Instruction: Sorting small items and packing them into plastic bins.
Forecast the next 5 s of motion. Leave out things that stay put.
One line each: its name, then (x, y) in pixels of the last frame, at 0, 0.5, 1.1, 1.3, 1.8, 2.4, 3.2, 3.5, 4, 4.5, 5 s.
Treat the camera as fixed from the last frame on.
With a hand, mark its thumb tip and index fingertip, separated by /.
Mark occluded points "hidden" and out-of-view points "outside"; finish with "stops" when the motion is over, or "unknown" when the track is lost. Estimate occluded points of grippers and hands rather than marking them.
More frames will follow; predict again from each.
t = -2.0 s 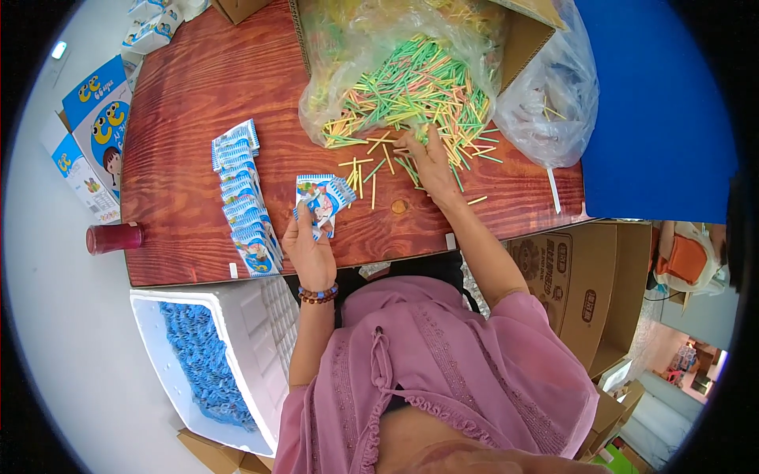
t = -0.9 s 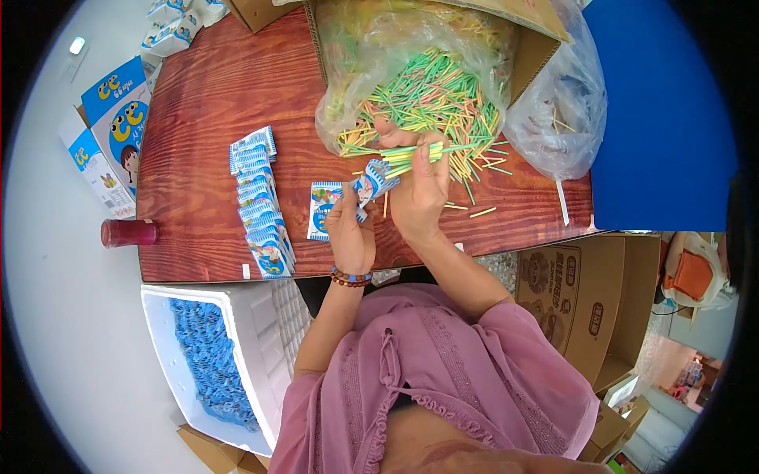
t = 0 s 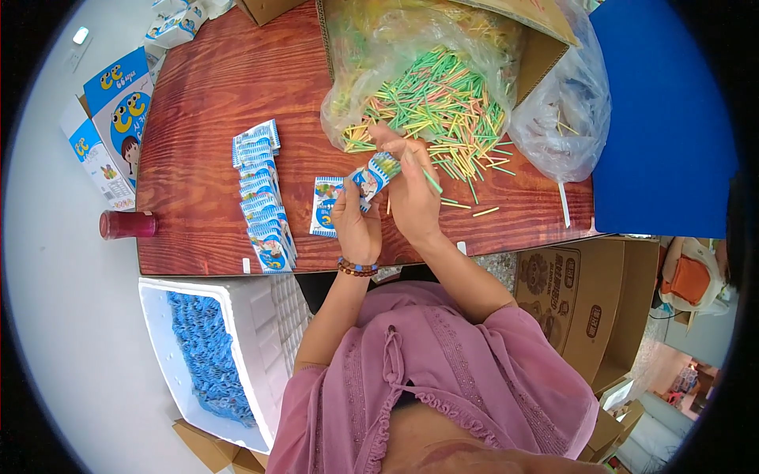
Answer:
blue and white candy packet: (374, 177) (369, 176) (345, 172) (340, 173) (339, 179) (349, 180) (330, 174) (327, 176) (316, 201) (294, 244) (273, 232)
left hand: (348, 183)/(359, 176) (346, 177)/(358, 173) (321, 183)/(335, 179) (314, 189)/(328, 184) (311, 192)/(325, 189) (321, 189)/(336, 181) (319, 188)/(329, 170) (321, 188)/(326, 168) (310, 203)/(315, 197) (299, 247)/(290, 239) (299, 234)/(242, 238)
right hand: (406, 153)/(386, 147) (385, 150)/(362, 133) (389, 141)/(379, 135) (397, 190)/(397, 180) (392, 189)/(390, 182) (391, 141)/(382, 138) (355, 172)/(340, 148) (349, 170)/(341, 158) (323, 183)/(317, 180) (290, 226)/(289, 225) (261, 187)/(263, 176)

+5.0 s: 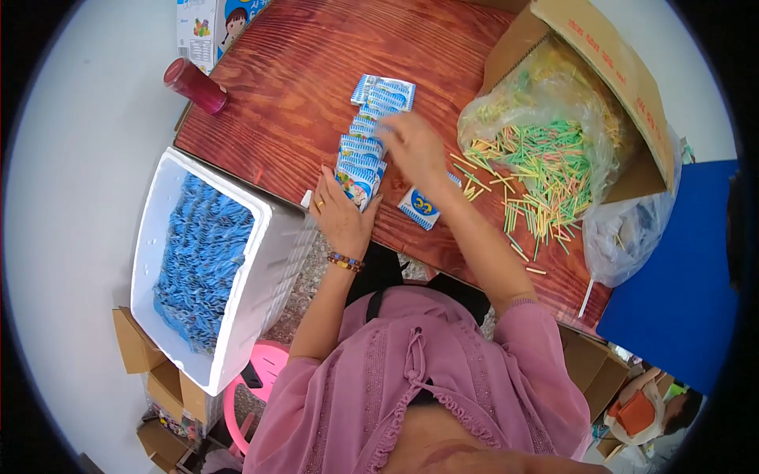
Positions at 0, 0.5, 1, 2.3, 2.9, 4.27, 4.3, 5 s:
stack of blue and white candy packets: (362, 156) (362, 155) (372, 183) (367, 172) (223, 225) (219, 342) (220, 341) (216, 347)
left hand: (376, 197)/(325, 168) (380, 193)/(321, 169) (379, 195)/(336, 179) (381, 206)/(342, 181) (238, 259)/(214, 244) (232, 355)/(230, 357) (233, 354)/(232, 357) (230, 354)/(212, 343)
right hand: (380, 135)/(385, 126) (366, 120)/(372, 115) (379, 180)/(377, 156) (377, 183)/(382, 149) (235, 230)/(230, 189) (235, 346)/(233, 323) (236, 347)/(233, 325) (241, 348)/(230, 335)

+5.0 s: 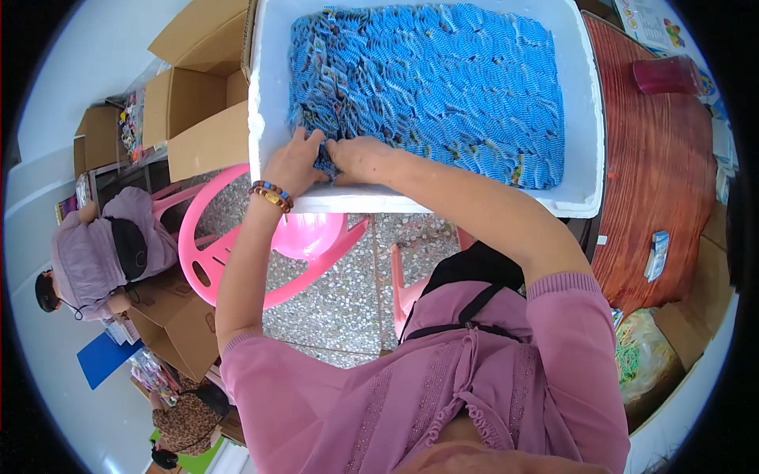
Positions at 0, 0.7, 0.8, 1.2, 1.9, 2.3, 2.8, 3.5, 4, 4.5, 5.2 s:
left hand: (320, 176)/(316, 143) (319, 180)/(310, 175) (317, 178)/(307, 172) (335, 165)/(337, 152) (324, 163)/(330, 163) (326, 167)/(330, 166) (327, 146)/(330, 136) (361, 165)/(372, 153) (367, 135)/(368, 118) (378, 146)/(383, 137) (600, 261)/(608, 256)
right hand: (341, 184)/(340, 155) (349, 175)/(338, 164) (353, 173)/(339, 161) (389, 144)/(381, 137) (353, 157)/(354, 157) (362, 158)/(365, 160) (395, 137)/(385, 138) (415, 159)/(402, 162) (435, 98)/(426, 94) (536, 195)/(527, 180) (578, 321)/(583, 310)

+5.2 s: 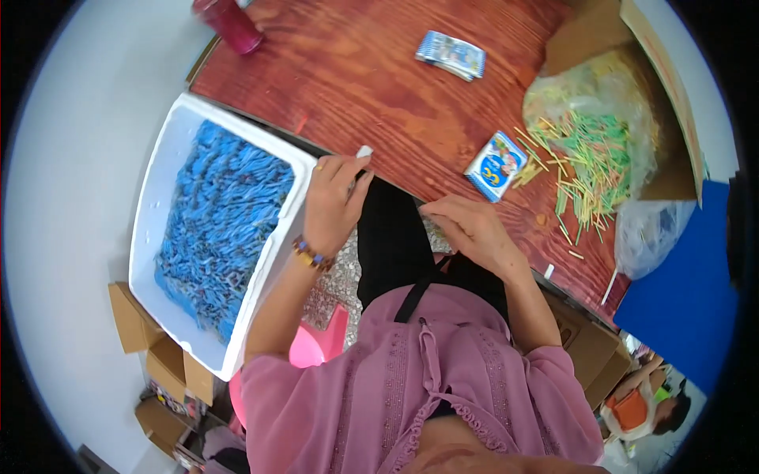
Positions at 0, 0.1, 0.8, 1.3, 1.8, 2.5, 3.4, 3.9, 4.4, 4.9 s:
blue and white candy packet: (497, 166) (497, 166) (495, 145) (499, 142) (519, 161) (523, 177) (538, 203) (530, 196) stops
left hand: (362, 177)/(361, 164) (398, 157)/(394, 150) (469, 143)/(465, 138) (474, 136)/(473, 127) (505, 157)/(505, 152) (488, 150)/(501, 159) (502, 177)/(512, 177) (499, 173)/(505, 173) stops
right hand: (437, 220)/(427, 209) (473, 211)/(467, 200) (532, 174)/(527, 163) (512, 142)/(508, 138) (526, 165)/(519, 160) (534, 206)/(541, 182) (605, 155)/(605, 147) (598, 147)/(599, 142) (602, 152)/(600, 146) (604, 152)/(604, 141)

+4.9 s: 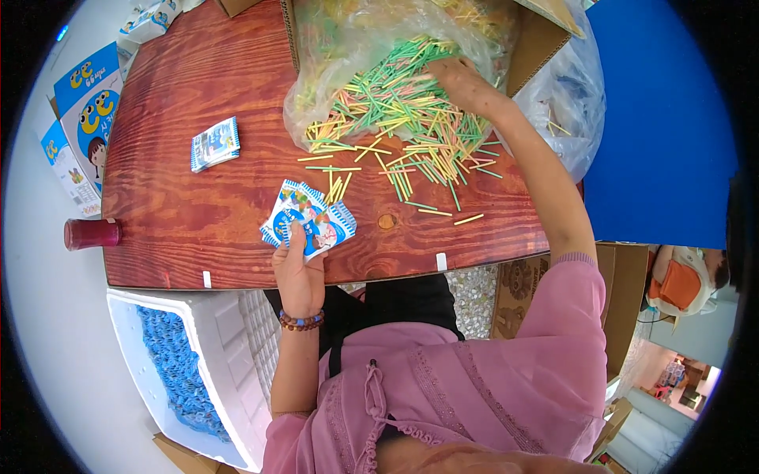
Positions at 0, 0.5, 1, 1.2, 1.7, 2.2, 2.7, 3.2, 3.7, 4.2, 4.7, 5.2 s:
blue and white candy packet: (324, 230) (329, 230) (327, 217) (330, 193) (337, 199) (337, 195) (310, 183) (230, 184) (211, 169) stops
bunch of colorful candy sticks: (428, 73) (393, 116) (399, 125) (407, 140) (385, 162) (368, 171) hidden hidden hidden hidden hidden hidden
blue and white candy packet: hidden hidden hidden hidden hidden hidden hidden (297, 214) (297, 214) (285, 213) (284, 205) (289, 201)
left hand: (295, 226)/(302, 216) (297, 227)/(305, 216) (297, 218)/(306, 206) (299, 200)/(312, 196) (304, 199)/(320, 190) (306, 198)/(323, 183) (288, 191)/(304, 166) (244, 190)/(242, 177) (222, 205)/(205, 200) (277, 216)/(266, 219) (269, 212)/(260, 204) (278, 205)/(278, 196)
right hand: (440, 81)/(431, 71) (383, 117)/(377, 113) (389, 121)/(380, 120) (413, 128)/(397, 122) (387, 156)/(370, 152) (378, 159)/(345, 139) (360, 165)/(344, 139) (255, 158)/(258, 164) (216, 137)/(228, 140) (382, 154)/(380, 135) (303, 177)/(299, 169) (317, 187)/(312, 187)

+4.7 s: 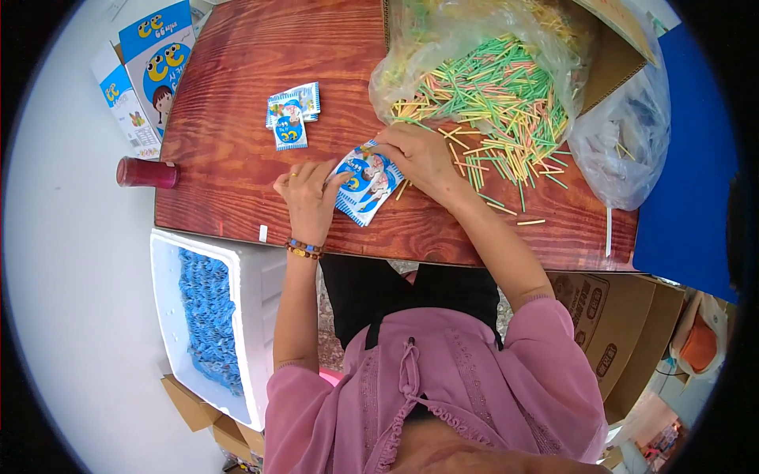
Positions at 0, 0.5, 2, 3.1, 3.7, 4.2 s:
blue and white candy packet: (362, 172) (372, 168) (399, 189) (404, 190) (413, 161) (409, 165)
bunch of colorful candy sticks: hidden hidden hidden (466, 109) (498, 117) (468, 143)
left hand: (342, 177)/(334, 168) (356, 171)/(357, 163) (362, 180)/(372, 175) (369, 182)/(375, 175) (375, 159)/(391, 159) (376, 161)/(395, 154)
right hand: (383, 149)/(380, 142) (398, 161)/(392, 160) (488, 87)/(482, 73) (456, 115)/(455, 107) (497, 110)/(484, 106) (461, 138)/(446, 127)

